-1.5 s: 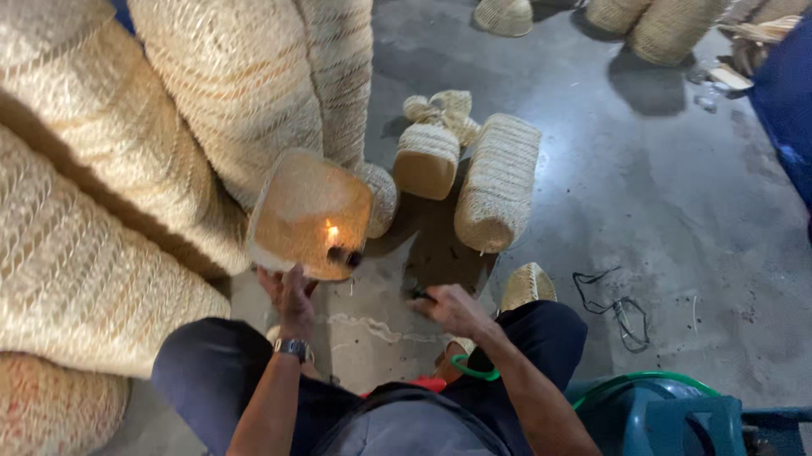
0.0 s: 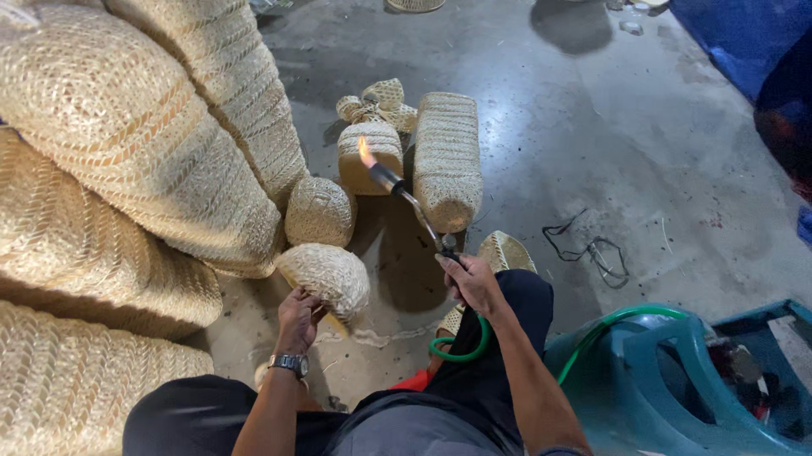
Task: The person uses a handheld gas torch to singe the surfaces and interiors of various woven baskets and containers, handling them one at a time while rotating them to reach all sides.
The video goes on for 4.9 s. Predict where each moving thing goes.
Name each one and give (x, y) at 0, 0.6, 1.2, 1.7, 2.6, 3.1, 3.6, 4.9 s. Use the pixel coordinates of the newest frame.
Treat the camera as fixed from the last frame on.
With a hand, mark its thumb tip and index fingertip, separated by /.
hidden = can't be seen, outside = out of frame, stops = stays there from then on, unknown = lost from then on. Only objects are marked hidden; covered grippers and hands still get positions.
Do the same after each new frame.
woven straw basket with small loop: (325, 279) (260, 254) (227, 261) (203, 258) (169, 230) (193, 245) (207, 245) (245, 240)
gas torch with green hose: (426, 225) (372, 248) (361, 244) (360, 230) (375, 248) (378, 228) (372, 233) (363, 236)
left hand: (318, 293)/(314, 278) (247, 279)/(240, 254) (156, 268)/(168, 276) (107, 279)/(128, 280) (113, 289)/(141, 258) (106, 287)/(138, 260) (131, 272)/(149, 282) (207, 275)/(218, 263)
right hand: (443, 258)/(451, 282) (408, 269)/(424, 284) (394, 260)/(417, 277) (403, 247)/(421, 266) (412, 261)/(430, 281) (415, 247)/(431, 268) (408, 252)/(428, 270) (395, 261)/(414, 278)

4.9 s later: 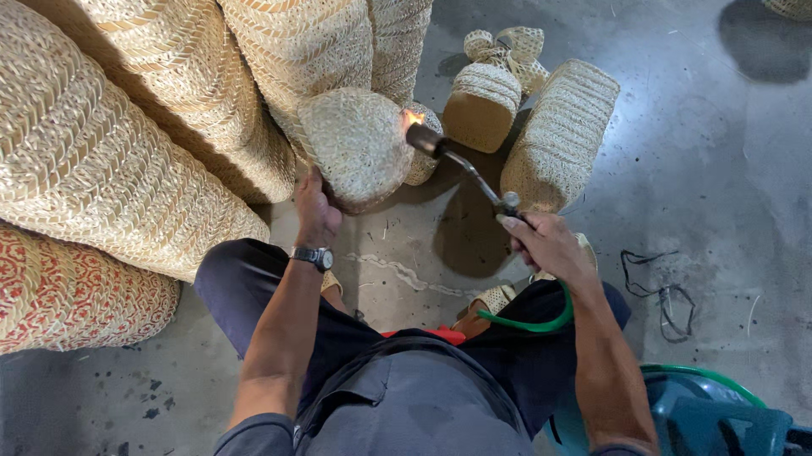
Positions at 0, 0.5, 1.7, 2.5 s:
woven straw basket with small loop: (357, 147) (332, 138) (341, 139) (389, 195)
gas torch with green hose: (482, 185) (476, 216) (495, 210) (545, 139)
left hand: (313, 166)/(325, 159) (295, 168)/(308, 155) (273, 154)/(289, 151) (348, 202)/(356, 203)
right hand: (505, 222)/(515, 246) (500, 242)/(516, 265) (521, 233)/(536, 260) (553, 180)/(551, 204)

